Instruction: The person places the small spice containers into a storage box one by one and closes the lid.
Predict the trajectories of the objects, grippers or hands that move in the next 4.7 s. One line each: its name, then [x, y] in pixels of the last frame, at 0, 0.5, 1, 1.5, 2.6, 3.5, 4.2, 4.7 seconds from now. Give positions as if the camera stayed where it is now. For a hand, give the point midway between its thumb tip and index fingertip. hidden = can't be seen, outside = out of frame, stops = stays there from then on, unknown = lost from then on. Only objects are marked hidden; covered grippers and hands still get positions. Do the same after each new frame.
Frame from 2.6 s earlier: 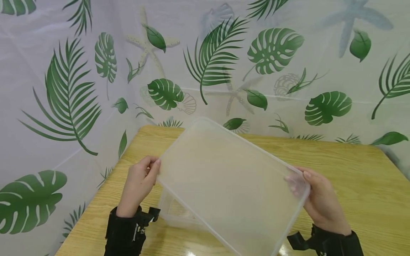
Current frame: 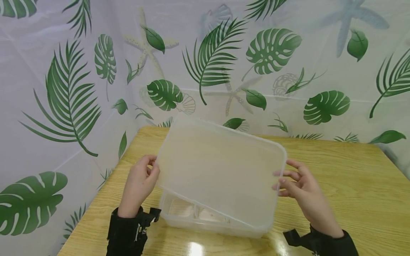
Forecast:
translucent plastic lid: [221, 172] [218, 180] [216, 186] stops
left hand: [168, 158] [171, 165] [172, 174] [176, 179] [180, 181] [174, 183] [176, 183] [175, 179]
right hand: [281, 165] [274, 169] [270, 174] [266, 177] [266, 179] stops

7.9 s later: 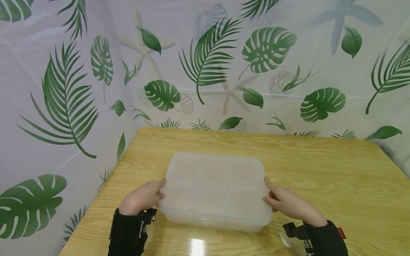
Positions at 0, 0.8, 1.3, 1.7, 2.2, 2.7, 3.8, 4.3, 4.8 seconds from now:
left hand: [176, 182] [176, 180] [176, 179] [176, 180] [176, 182] [172, 176] [184, 157] stops
right hand: [264, 181] [263, 180] [263, 179] [263, 180] [263, 181] [265, 175] [260, 162] stops

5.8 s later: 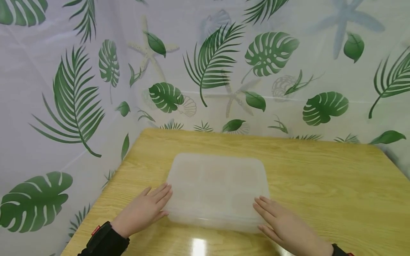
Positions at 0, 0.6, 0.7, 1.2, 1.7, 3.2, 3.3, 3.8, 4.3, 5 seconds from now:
translucent plastic lid: [217, 186] [216, 187] [217, 187] [217, 188] [217, 188] [217, 188] [217, 188] [216, 187] [216, 180] [217, 173]
clear plastic storage box: [217, 196] [216, 197] [216, 198] [216, 198] [216, 198] [216, 198] [216, 198] [215, 197] [216, 190] [216, 183]
left hand: [180, 196] [180, 198] [181, 198] [181, 199] [181, 200] [185, 164] [185, 163] [185, 162] [187, 157] [189, 152]
right hand: [257, 206] [259, 211] [259, 212] [259, 212] [261, 213] [260, 170] [260, 169] unknown

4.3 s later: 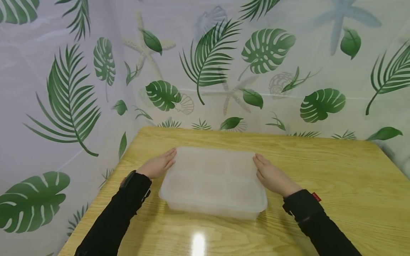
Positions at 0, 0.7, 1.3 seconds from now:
translucent plastic lid: [214, 178] [215, 171] [217, 170]
clear plastic storage box: [213, 188] [214, 181] [217, 179]
left hand: [184, 155] [186, 150] [210, 156]

